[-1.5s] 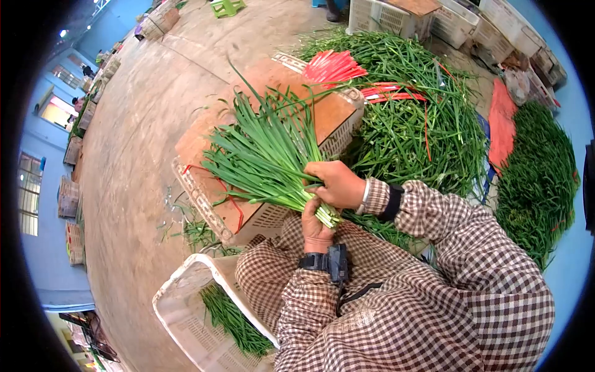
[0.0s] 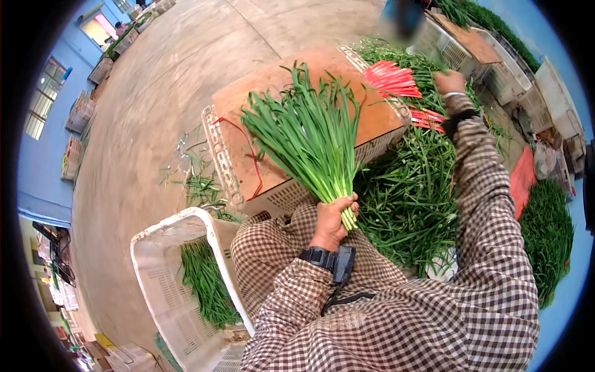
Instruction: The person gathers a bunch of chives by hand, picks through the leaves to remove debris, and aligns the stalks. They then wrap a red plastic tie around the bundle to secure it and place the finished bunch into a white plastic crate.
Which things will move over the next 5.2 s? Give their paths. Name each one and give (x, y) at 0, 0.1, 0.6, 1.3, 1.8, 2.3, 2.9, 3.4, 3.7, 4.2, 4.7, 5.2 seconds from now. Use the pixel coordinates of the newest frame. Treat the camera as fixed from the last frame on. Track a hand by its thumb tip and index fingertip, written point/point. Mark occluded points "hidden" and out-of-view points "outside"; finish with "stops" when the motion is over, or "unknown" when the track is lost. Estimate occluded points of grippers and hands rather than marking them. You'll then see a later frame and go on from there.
bunch of green chives: (314, 141) (312, 139) (322, 129) (314, 128) (315, 134) (319, 134) (321, 130) (318, 135) (317, 139) (321, 139) (332, 128) (332, 126)
few thin chive stalks: hidden (481, 66) (488, 126) (314, 131) (344, 134) (397, 104) (365, 109) (319, 99) (316, 102) (324, 106) (307, 151) (305, 193)
left hand: (349, 194)/(351, 189) (349, 195)/(349, 191) (341, 194)/(338, 193) (343, 191)/(334, 181) (347, 192)/(342, 184) (347, 191)/(343, 187) (343, 191)/(330, 179) (347, 194)/(319, 176) (347, 195)/(317, 176) (346, 195)/(318, 176) (350, 196)/(321, 175) (340, 183)/(340, 174)
right hand: (437, 70)/(440, 73) (469, 77)/(474, 83) (485, 129)/(486, 134) (323, 157)/(313, 154) (340, 147)/(332, 146) (387, 105)/(376, 99) (355, 119)/(346, 117) (314, 112)/(311, 114) (311, 119)/(323, 118) (316, 119)/(320, 121) (325, 172)/(330, 163) (327, 189)/(328, 186)

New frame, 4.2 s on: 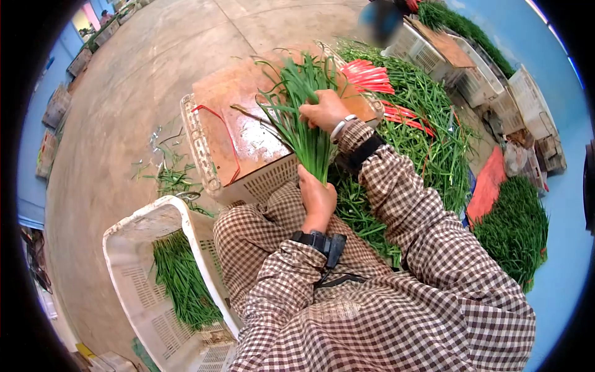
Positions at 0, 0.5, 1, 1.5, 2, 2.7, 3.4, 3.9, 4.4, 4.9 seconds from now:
bunch of green chives: (303, 126) (315, 115) (314, 114) (309, 119) (307, 121) (311, 126) (314, 118) (293, 214) (276, 265) (275, 267)
few thin chive stalks: (309, 93) (289, 136) (288, 177) (304, 182) (347, 149) (415, 141) (428, 134) (408, 132) (402, 134) (394, 126)
left hand: (326, 181)/(298, 162) (330, 183)/(302, 162) (319, 171)/(318, 163) (311, 169)/(321, 166) (330, 170)/(329, 164) (320, 182)/(331, 165) (314, 191)/(323, 179) (228, 283)/(228, 252) (224, 310)/(225, 290) (223, 310)/(228, 292)
right hand: (301, 105)/(304, 107) (308, 157)/(311, 149) (309, 173)/(310, 171) (316, 183)/(312, 177) (352, 168)/(350, 168) (410, 153)/(407, 150) (426, 146)/(420, 154) (412, 141)/(406, 149) (405, 143)/(398, 151) (401, 131)/(389, 138)

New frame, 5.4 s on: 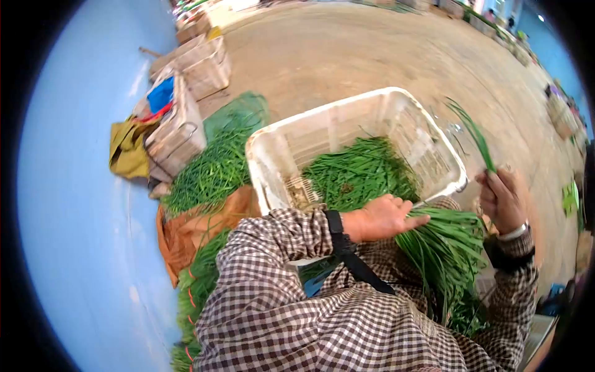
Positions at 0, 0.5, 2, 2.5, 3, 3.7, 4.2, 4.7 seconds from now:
bunch of green chives: (442, 244) (429, 246) (526, 265) (547, 257) (525, 249) (529, 249) stops
left hand: (402, 217)/(430, 215) (399, 219)/(418, 215) (482, 276)/(517, 250) (530, 254)/(522, 274) (517, 254)/(512, 277) (513, 261)/(515, 273) (511, 261)/(510, 276) (513, 261)/(515, 275)
right hand: (491, 171)/(482, 177) (353, 149)/(353, 119) (518, 264)/(516, 249) (546, 265)/(540, 249) (517, 278)/(505, 279) (514, 277)/(521, 279) (517, 271)/(517, 269) (522, 271)/(523, 272)

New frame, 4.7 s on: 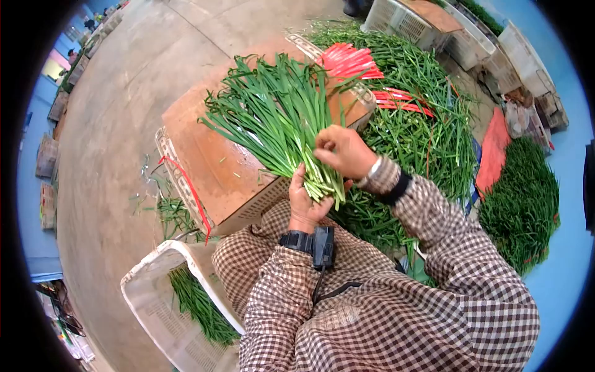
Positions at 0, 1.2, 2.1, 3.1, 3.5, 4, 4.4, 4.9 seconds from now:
bunch of green chives: (284, 123) (295, 130) (295, 130) (296, 125) (303, 124) (301, 124) stops
left hand: (302, 161)/(323, 152) (305, 157)/(330, 149) (300, 159)/(321, 151) (316, 159)/(342, 157) (327, 168)/(343, 161) (314, 157)/(332, 149) (310, 157)/(329, 150) (306, 155)/(326, 149)
right hand: (318, 151)/(321, 145) (400, 124)/(406, 106) (331, 142)/(339, 141) (322, 216)/(321, 206) (323, 219)/(325, 211) (398, 152)/(398, 139) (327, 179)/(334, 178) (323, 165)/(330, 159)

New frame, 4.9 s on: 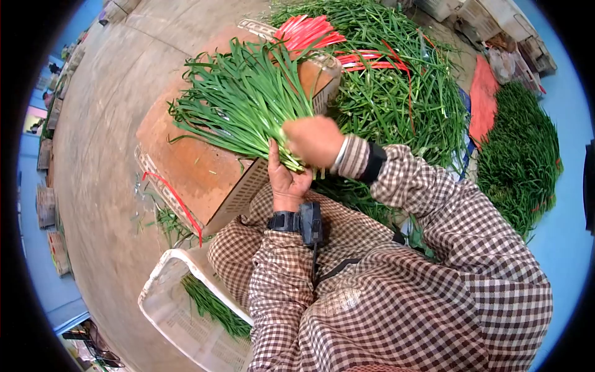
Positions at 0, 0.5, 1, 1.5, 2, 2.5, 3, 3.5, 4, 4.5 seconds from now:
bunch of green chives: (256, 107) (252, 105) (243, 109) (242, 110) (239, 110) stops
left hand: (270, 137)/(291, 125) (286, 141)/(293, 134) (285, 143)/(288, 135) (296, 145)/(293, 136) stops
right hand: (289, 142)/(297, 135) (293, 127)/(292, 123) (283, 118)/(296, 137) (269, 75)/(263, 69) (271, 78)/(265, 70) (266, 76)/(269, 74) (271, 72)/(271, 50) (274, 75)/(264, 59) (270, 82)/(272, 77) (271, 80)/(265, 72)

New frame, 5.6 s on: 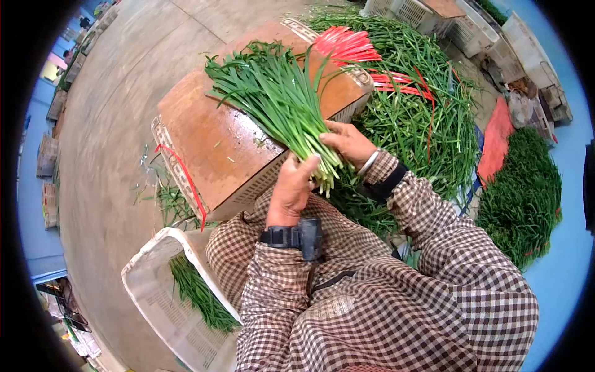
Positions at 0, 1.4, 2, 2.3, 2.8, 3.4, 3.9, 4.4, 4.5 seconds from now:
left hand: (316, 152)/(314, 142) (317, 156)/(316, 142) (321, 158)/(322, 152) (321, 158)/(321, 150) (319, 161)/(319, 149) (317, 161)/(317, 148) (315, 160)/(316, 148) (317, 158)/(319, 153) (317, 157)/(319, 154)
right hand: (320, 133)/(309, 125) (308, 143)/(318, 152) (297, 63)/(294, 67) (295, 78)/(293, 79) (292, 83)/(291, 83) (301, 75)/(301, 74) (312, 78)/(308, 75) (349, 48)/(342, 38) (380, 63)/(379, 52)

